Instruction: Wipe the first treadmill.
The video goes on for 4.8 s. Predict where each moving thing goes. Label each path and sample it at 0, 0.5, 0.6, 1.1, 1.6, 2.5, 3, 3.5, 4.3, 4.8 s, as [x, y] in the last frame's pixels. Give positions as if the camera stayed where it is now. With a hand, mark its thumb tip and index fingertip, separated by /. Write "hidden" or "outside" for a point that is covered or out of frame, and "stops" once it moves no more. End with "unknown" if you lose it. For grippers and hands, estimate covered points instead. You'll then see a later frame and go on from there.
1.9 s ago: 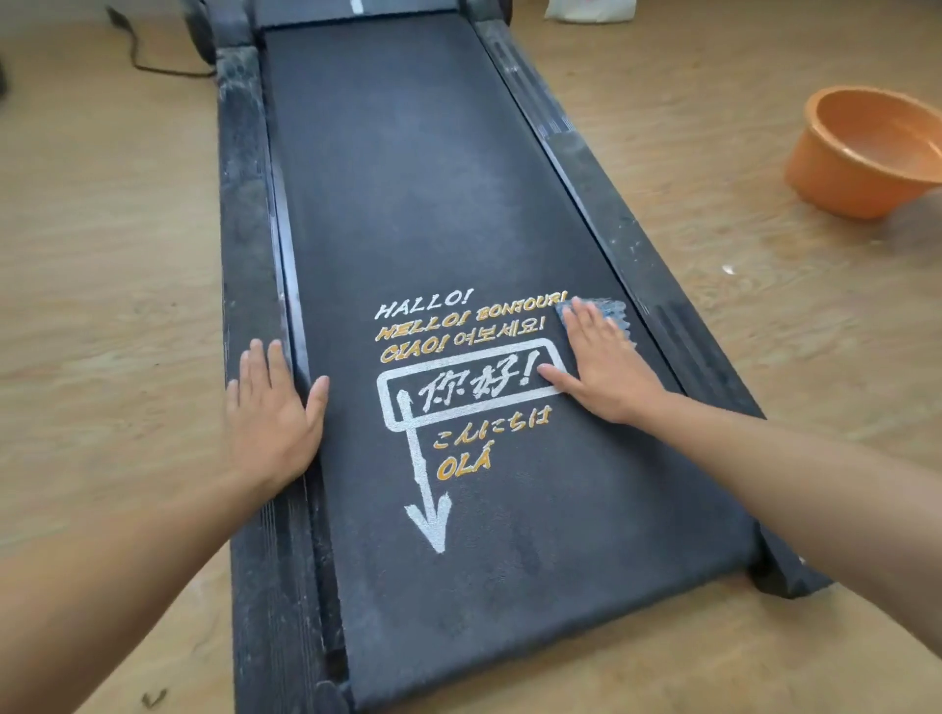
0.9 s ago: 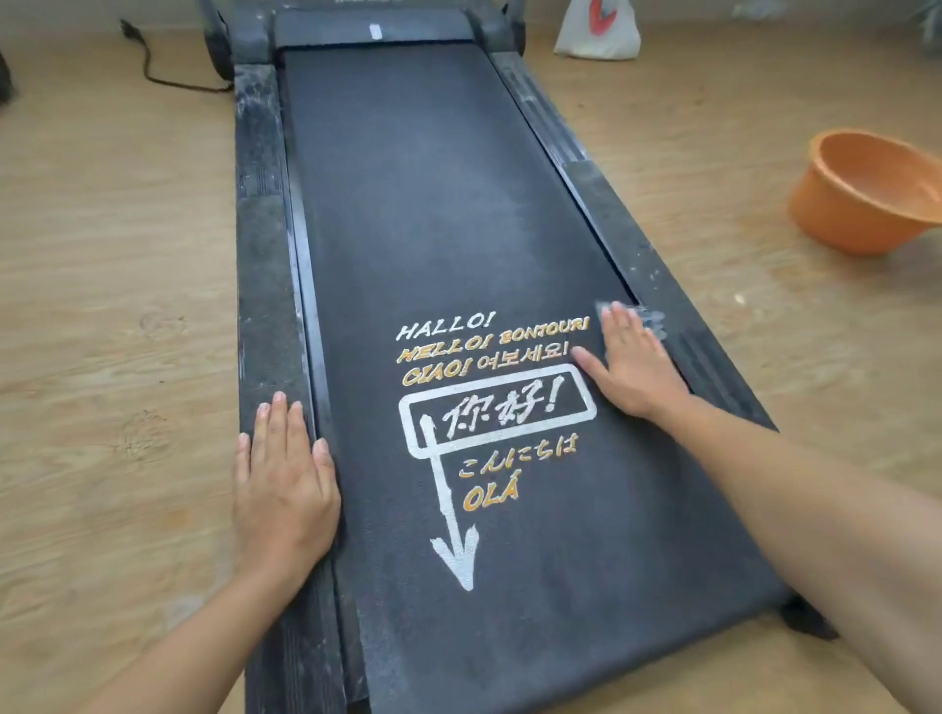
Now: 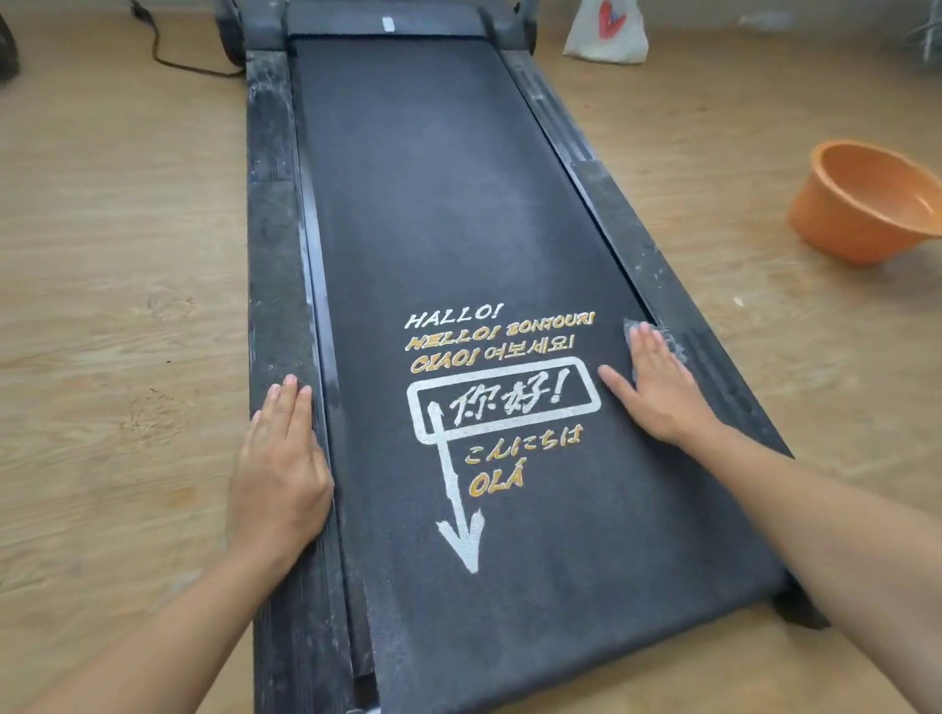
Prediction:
blue striped cleaning cloth: [653, 345] [384, 407] [437, 386] [645, 376] [484, 374] [648, 346] [481, 371] [561, 404] [576, 421] [371, 475]
right hand: [607, 362]/[641, 328] [357, 464]/[362, 400] [404, 439]/[421, 377] [589, 421]/[623, 365] [461, 421]/[469, 360] [665, 354]/[651, 342] [455, 409]/[468, 365] [541, 436]/[564, 376] [538, 442]/[578, 392] [344, 533]/[367, 456]

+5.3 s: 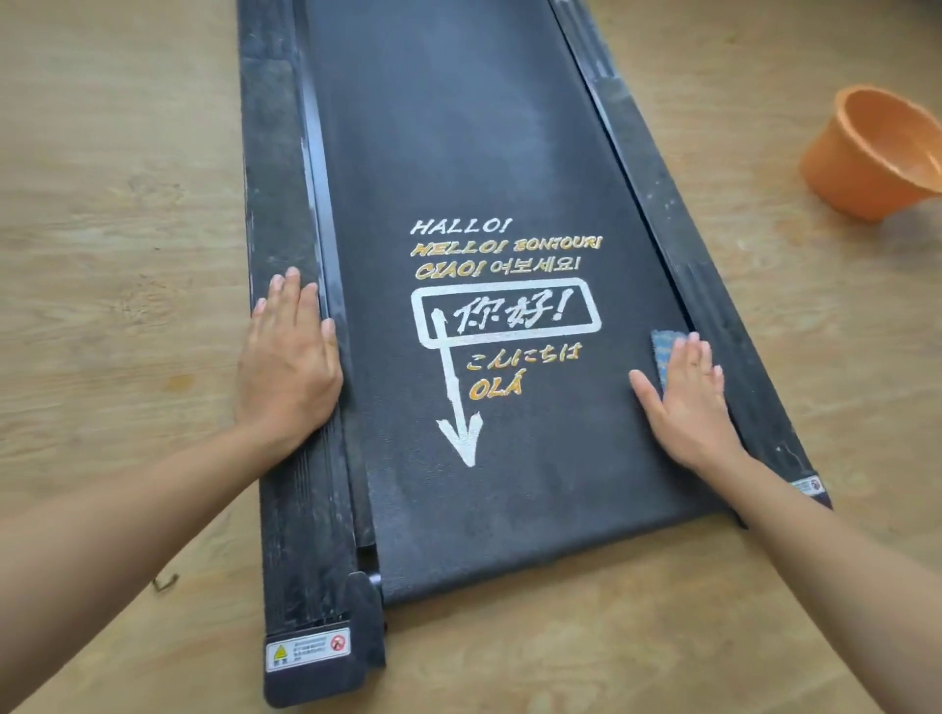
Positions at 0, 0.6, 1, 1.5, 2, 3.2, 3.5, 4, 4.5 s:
blue striped cleaning cloth: [681, 359] [559, 388] [576, 382] [395, 436] [369, 360] [396, 415] [394, 556] [459, 546] [446, 537]
left hand: [320, 320]/[302, 286] [313, 321]/[300, 287] [315, 316]/[303, 283] [315, 320]/[300, 287] [314, 320]/[298, 285] [346, 339]/[347, 299] stops
right hand: [636, 369]/[684, 342] [531, 435]/[560, 364] [515, 419]/[576, 363] [403, 427]/[372, 378] [409, 362]/[409, 349] [378, 450]/[381, 388] [405, 585]/[378, 522] [481, 587]/[436, 530] [398, 588]/[429, 501]

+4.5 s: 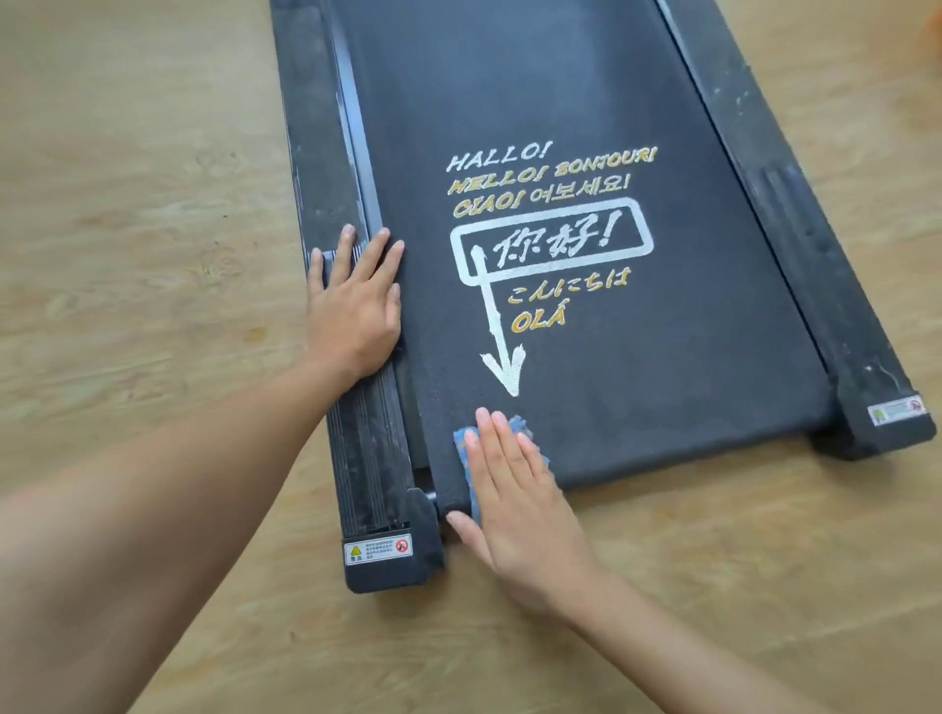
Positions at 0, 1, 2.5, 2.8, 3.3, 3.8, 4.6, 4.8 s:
blue striped cleaning cloth: [496, 462] [541, 474] [608, 406] [655, 432] [697, 435] [745, 420] [753, 367] [758, 385]
left hand: [390, 285]/[392, 244] [391, 284]/[390, 244] [406, 299]/[388, 259] [412, 301]/[390, 258] stops
right hand: [454, 505]/[479, 430] [516, 517]/[532, 443] [557, 452]/[601, 365] [609, 477]/[648, 391] [650, 480]/[689, 394] [706, 471]/[735, 382] [731, 375]/[752, 321] [794, 381]/[764, 317]

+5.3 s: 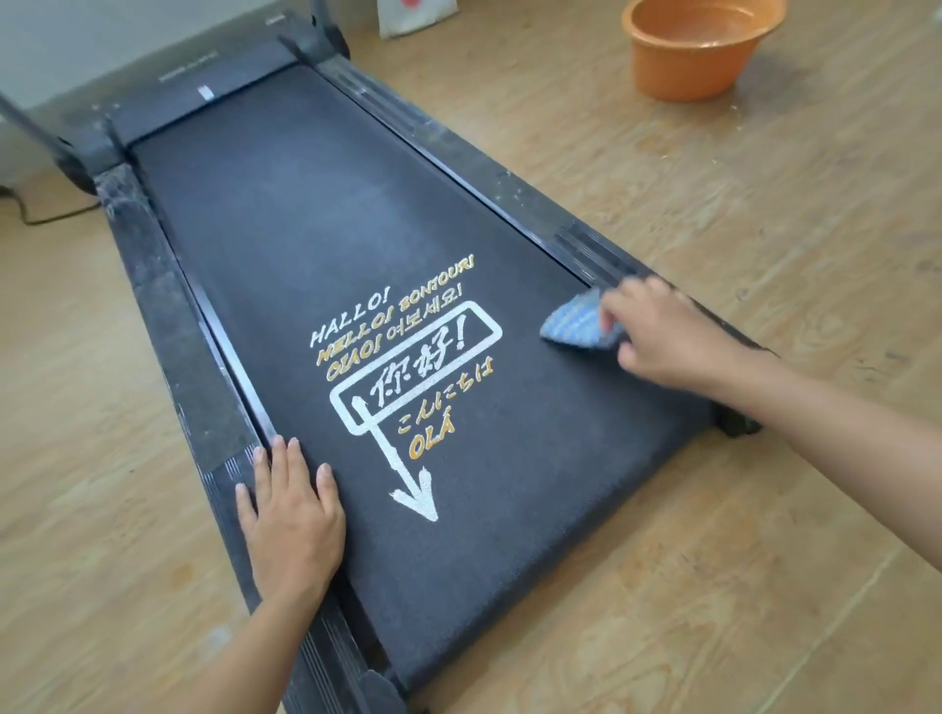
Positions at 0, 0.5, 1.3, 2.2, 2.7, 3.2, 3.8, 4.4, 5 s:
blue striped cleaning cloth: [584, 321] [576, 316] [489, 369] [577, 362] [394, 577] [648, 378] [471, 584] [586, 380] [583, 397]
left hand: [318, 471]/[287, 447] [313, 469]/[291, 437] [274, 483]/[281, 445] [269, 495]/[289, 448] [270, 493]/[291, 449] [282, 483]/[295, 448] [283, 480]/[297, 451] [541, 390]/[552, 372] [594, 374]/[578, 348]
right hand: [632, 346]/[613, 335] [542, 351]/[554, 295] [479, 400]/[471, 346] [560, 392]/[557, 338] [350, 655]/[336, 572] [617, 400]/[638, 350] [496, 608]/[449, 568] [595, 365]/[585, 361] [589, 394]/[581, 387]

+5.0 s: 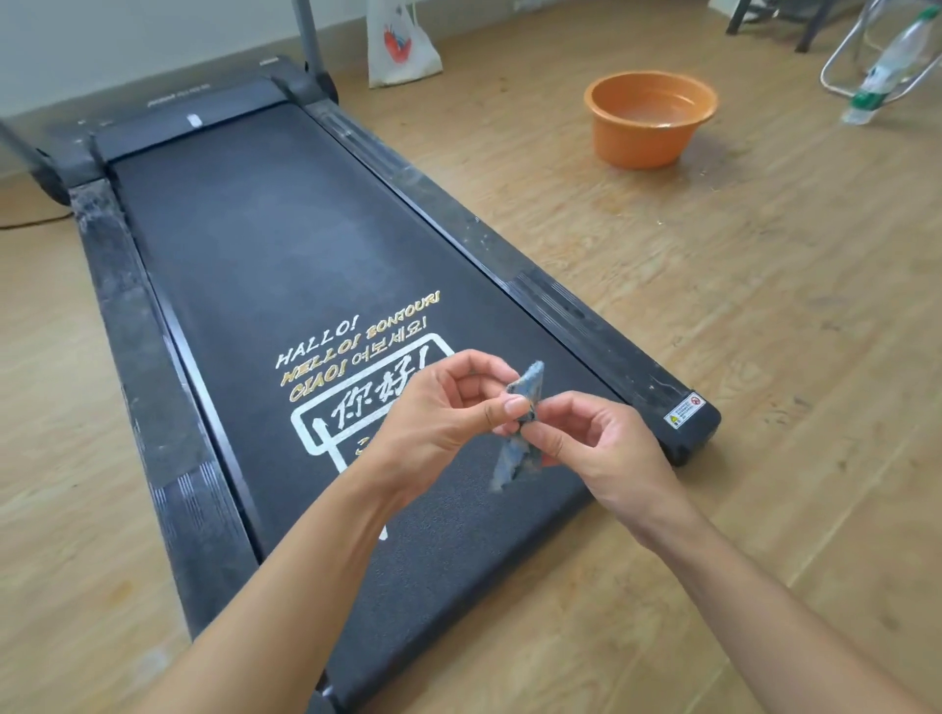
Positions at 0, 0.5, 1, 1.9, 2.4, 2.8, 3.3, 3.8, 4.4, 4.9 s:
blue striped cleaning cloth: [520, 425] [510, 403] [542, 407] [505, 420] [482, 448] [547, 453] [565, 415] [573, 403] [544, 345] [498, 371]
left hand: [527, 405]/[517, 382] [427, 421]/[436, 402] [530, 414]/[521, 396] [456, 345]/[459, 349] [492, 329]/[489, 330] [476, 415]/[515, 467] [524, 416]/[516, 387] [519, 385]/[513, 392] [513, 343]/[484, 319] [471, 342]/[494, 355]
right hand: [525, 423]/[520, 417] [583, 371]/[571, 381] [537, 395]/[534, 359] [584, 482]/[552, 429] [485, 461]/[473, 455] [556, 414]/[529, 414] [590, 385]/[573, 375] [602, 382]/[592, 376] [602, 341]/[590, 322] [498, 354]/[502, 302]

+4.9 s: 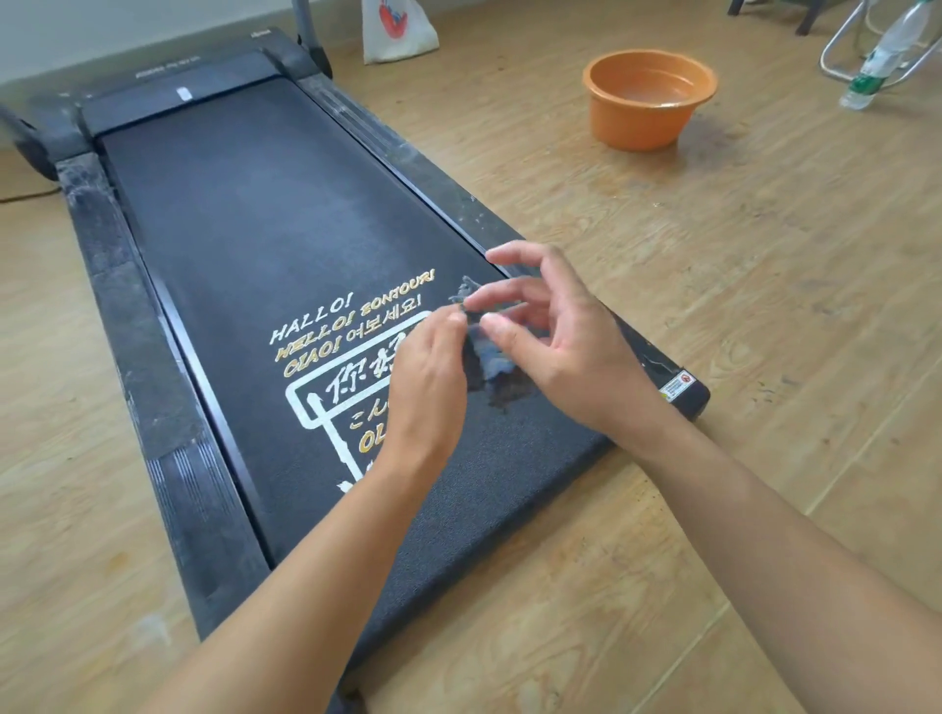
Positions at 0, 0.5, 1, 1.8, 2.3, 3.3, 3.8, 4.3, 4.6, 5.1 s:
blue striped cleaning cloth: [490, 340] [403, 356] [292, 340] [80, 127] [119, 177] [152, 258] [189, 342] [190, 349] [246, 487] [295, 622]
left hand: [464, 311]/[487, 326] [333, 374]/[316, 362] [172, 285]/[133, 267] [134, 253]/[104, 234] [135, 253]/[104, 233] [123, 298]/[97, 279] [139, 325]/[116, 316] [133, 329]/[112, 314] [181, 431]/[162, 402] [180, 435]/[159, 408]
right hand: [490, 321]/[495, 270] [404, 353]/[409, 345] [279, 350]/[294, 330] [105, 126]/[97, 123] [117, 184]/[116, 171] [167, 266]/[152, 256] [211, 364]/[179, 339] [202, 382]/[186, 338] [282, 512]/[244, 468] [340, 672]/[293, 598]

